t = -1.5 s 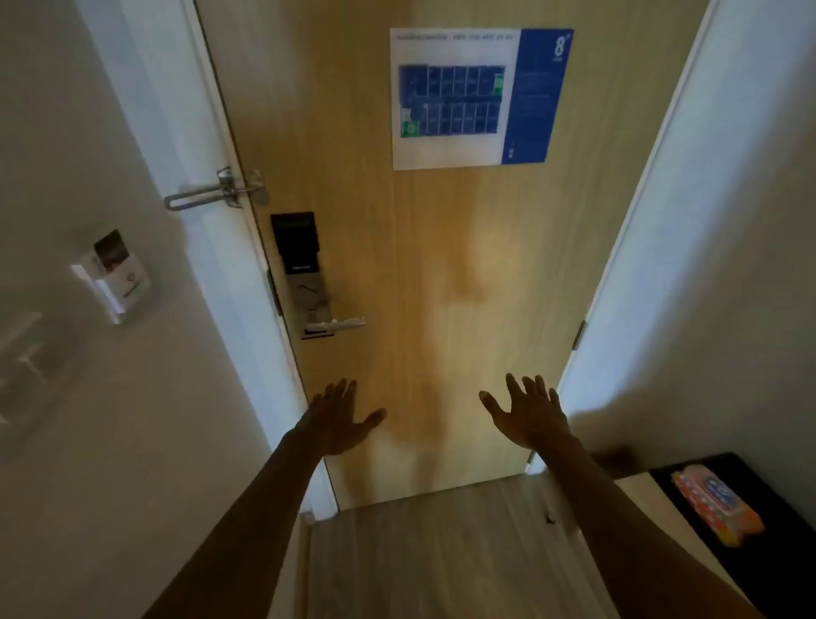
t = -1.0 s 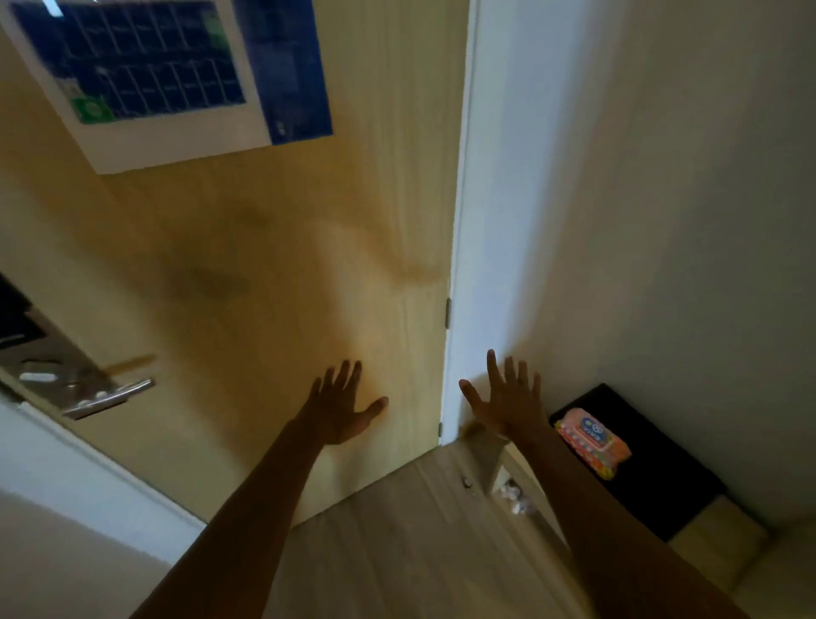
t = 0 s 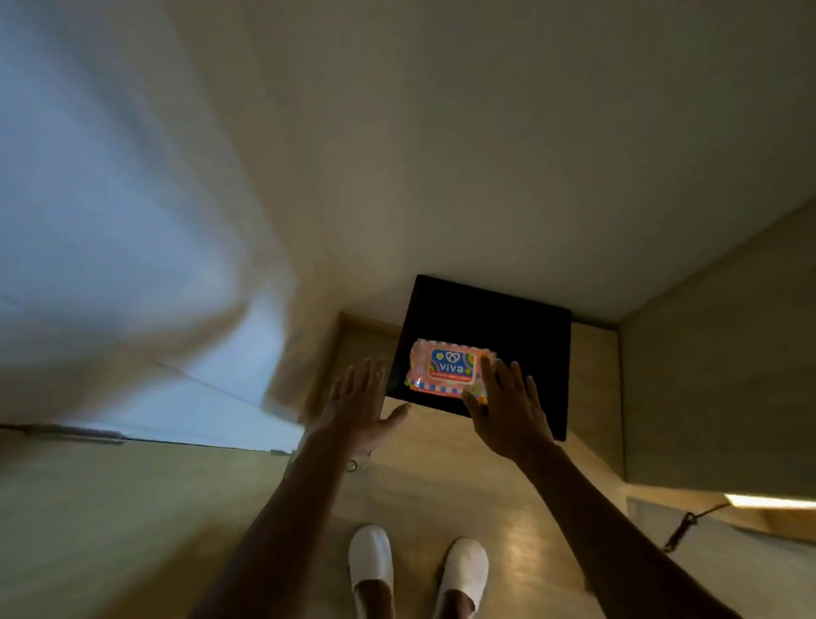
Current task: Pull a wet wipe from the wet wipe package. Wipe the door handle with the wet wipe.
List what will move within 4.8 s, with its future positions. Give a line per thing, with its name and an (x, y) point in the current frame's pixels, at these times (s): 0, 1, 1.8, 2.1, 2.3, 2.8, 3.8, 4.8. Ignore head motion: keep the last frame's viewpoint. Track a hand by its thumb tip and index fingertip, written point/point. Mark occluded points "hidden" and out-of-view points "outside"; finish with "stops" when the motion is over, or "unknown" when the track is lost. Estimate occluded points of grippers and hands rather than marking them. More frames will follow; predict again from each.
white wet wipe: hidden hidden (453, 364) (453, 364) (460, 366) (459, 353) (492, 323) (478, 596)
left hand: (408, 402)/(379, 354) (433, 380)/(419, 338) (432, 383)/(433, 331) (433, 385)/(433, 331) (433, 386)/(432, 333) (433, 387)/(432, 333) (431, 386)/(423, 342) (428, 506)/(398, 534)
right hand: (467, 392)/(490, 354) (455, 388)/(458, 353) (470, 344)/(469, 339) (449, 373)/(450, 358) (446, 366)/(452, 360) (474, 343)/(469, 344) (526, 287)/(520, 296) (469, 352)/(468, 401)

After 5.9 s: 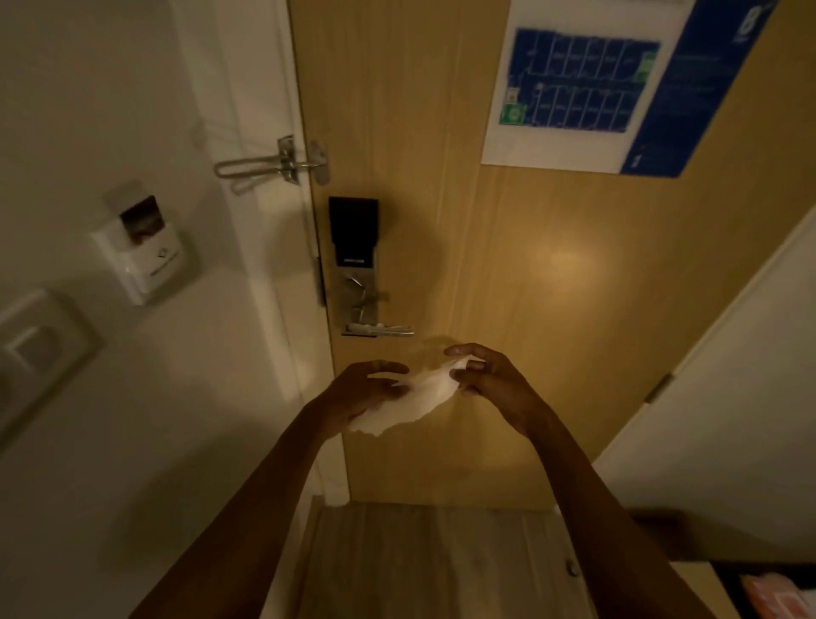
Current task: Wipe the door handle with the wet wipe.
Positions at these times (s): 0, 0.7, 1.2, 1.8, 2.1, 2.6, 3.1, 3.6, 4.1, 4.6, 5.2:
white wet wipe: (411, 398) (397, 370) (409, 351) (407, 359) (396, 350) (372, 347) (376, 359) (386, 331) (361, 338) (362, 349) (367, 351)
left hand: (410, 389)/(411, 374) (394, 362)/(404, 332) (397, 335)/(390, 322) (376, 345)/(370, 333) (370, 346)/(372, 332) (357, 327)/(363, 333) (361, 342)/(360, 346) (361, 315)/(354, 318) (347, 322)/(347, 321) stops
right hand: (452, 376)/(445, 356) (436, 335)/(434, 313) (430, 329)/(425, 316) (419, 331)/(409, 303) (410, 307)/(401, 281) (380, 306)/(373, 278) (396, 339)/(387, 331) (402, 299)/(400, 297) (369, 323)/(374, 311) (353, 329)/(360, 326) (363, 329)/(369, 325)

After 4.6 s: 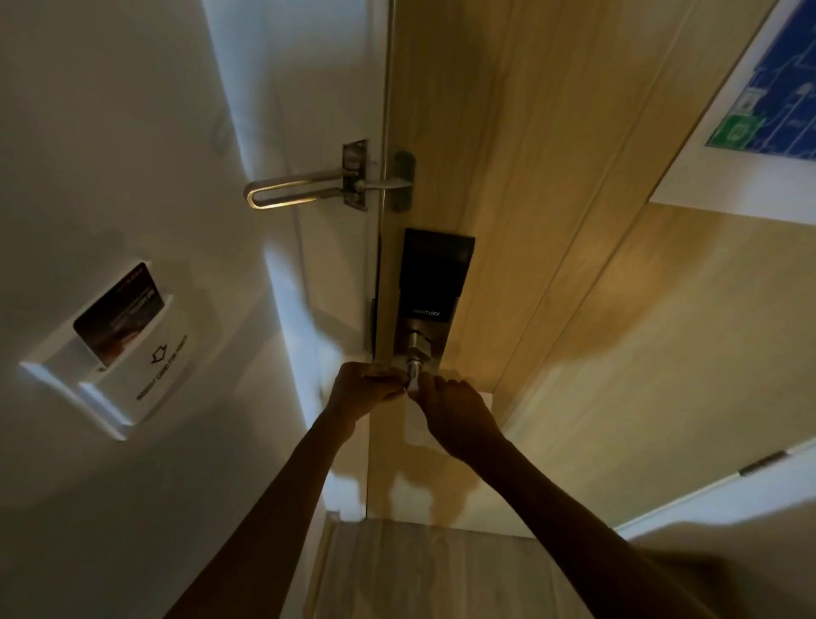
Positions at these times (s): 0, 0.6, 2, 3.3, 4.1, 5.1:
white wet wipe: (423, 425) (430, 428) (490, 410) (433, 402) (435, 413) (436, 414)
right hand: (412, 394)/(419, 387) (425, 396)/(431, 387) (429, 401)/(433, 404) (421, 413)/(436, 386) (458, 409)/(447, 373) (450, 415)/(449, 395)

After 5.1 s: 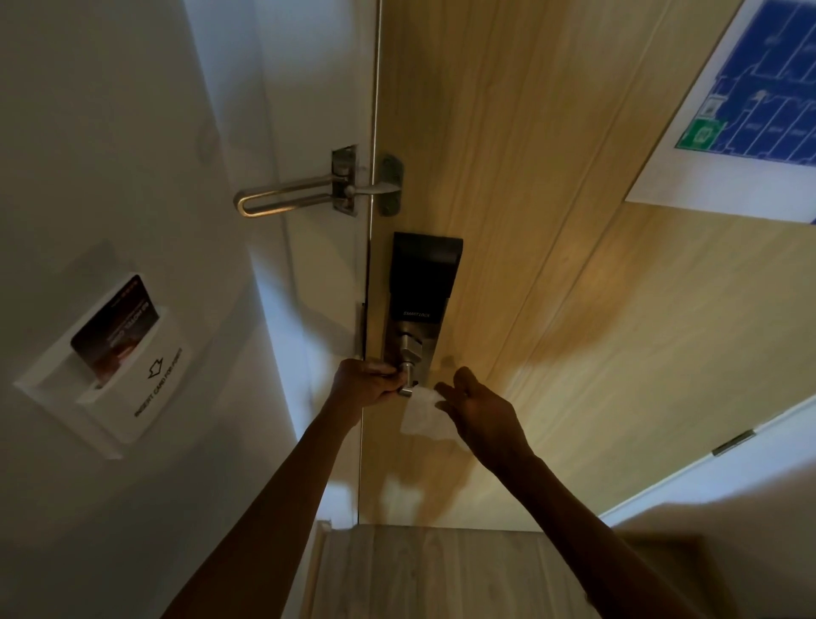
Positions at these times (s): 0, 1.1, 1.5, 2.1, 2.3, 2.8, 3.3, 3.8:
white wet wipe: (430, 415) (429, 403) (435, 407) (439, 407) (438, 407) (431, 415) (444, 415) (467, 418)
right hand: (443, 414)/(442, 395) (451, 415)/(432, 378) (448, 392)/(448, 365) (475, 379)/(459, 366) (445, 401)/(451, 384) (433, 415)/(428, 395) (445, 409)/(445, 391) (461, 403)/(464, 395)

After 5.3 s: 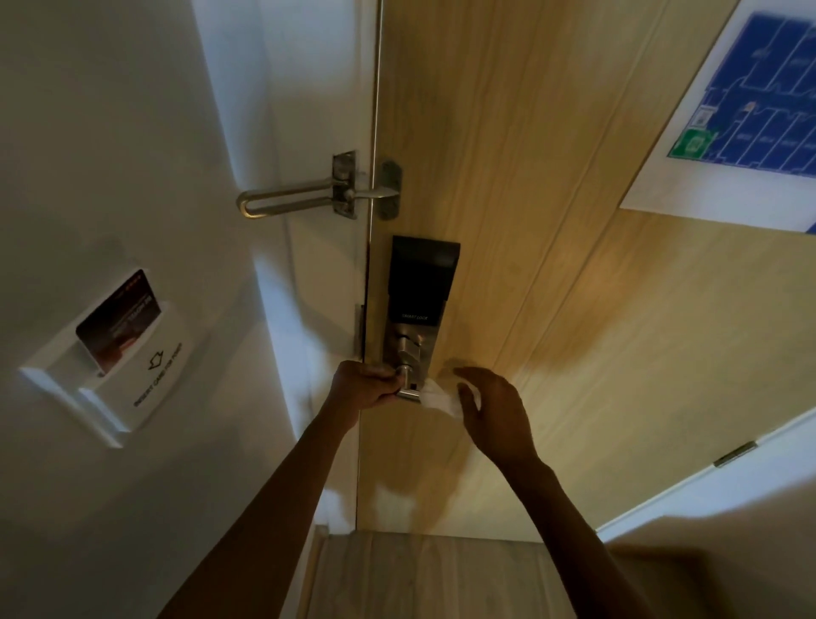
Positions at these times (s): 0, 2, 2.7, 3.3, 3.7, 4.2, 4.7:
white wet wipe: (441, 398) (429, 410) (426, 378) (403, 383) (403, 385) (403, 379) (404, 374)
left hand: (404, 378)/(397, 377) (399, 378)/(393, 378) (392, 335)/(388, 328) (391, 337)/(381, 336) (392, 336)/(380, 337) (391, 335)/(382, 333) (390, 325)/(384, 328)
right hand: (461, 384)/(455, 364) (426, 402)/(426, 396) (432, 365)/(422, 375) (393, 379)/(394, 382) (405, 371)/(404, 375) (401, 362)/(416, 376) (398, 369)/(407, 378)

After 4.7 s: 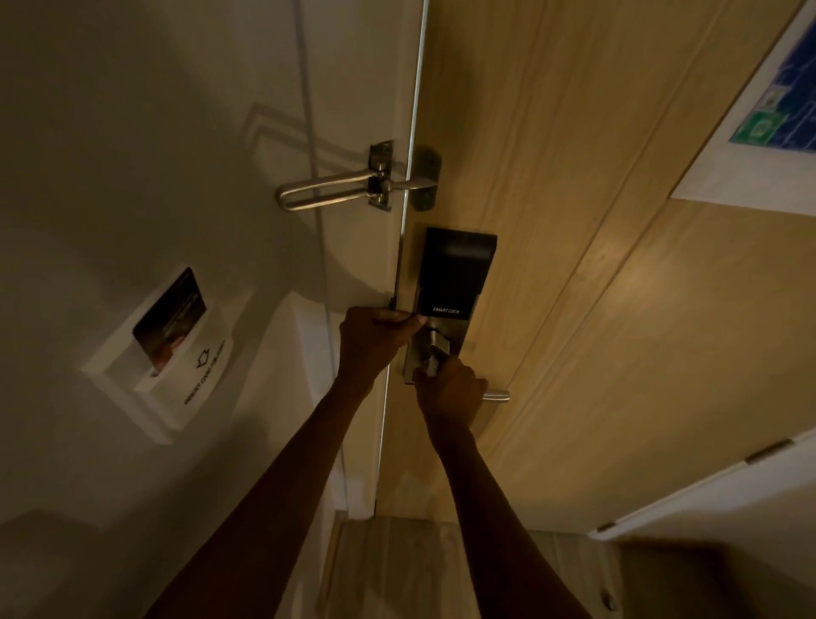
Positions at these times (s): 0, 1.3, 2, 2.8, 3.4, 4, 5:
white wet wipe: (432, 368) (431, 384) (442, 389) (489, 420) (470, 406) (454, 411) (451, 391)
left hand: (420, 319)/(414, 321) (422, 321)/(413, 330) (419, 323)/(411, 323) (418, 324)/(413, 322) (419, 323)/(413, 329) (415, 325)/(407, 336) (420, 331)/(411, 351)
right hand: (426, 362)/(435, 372) (433, 412)/(438, 400) (454, 403)/(445, 385) (509, 401)/(496, 394) (472, 387)/(472, 369) (441, 391)/(441, 381) (451, 403)/(458, 384)

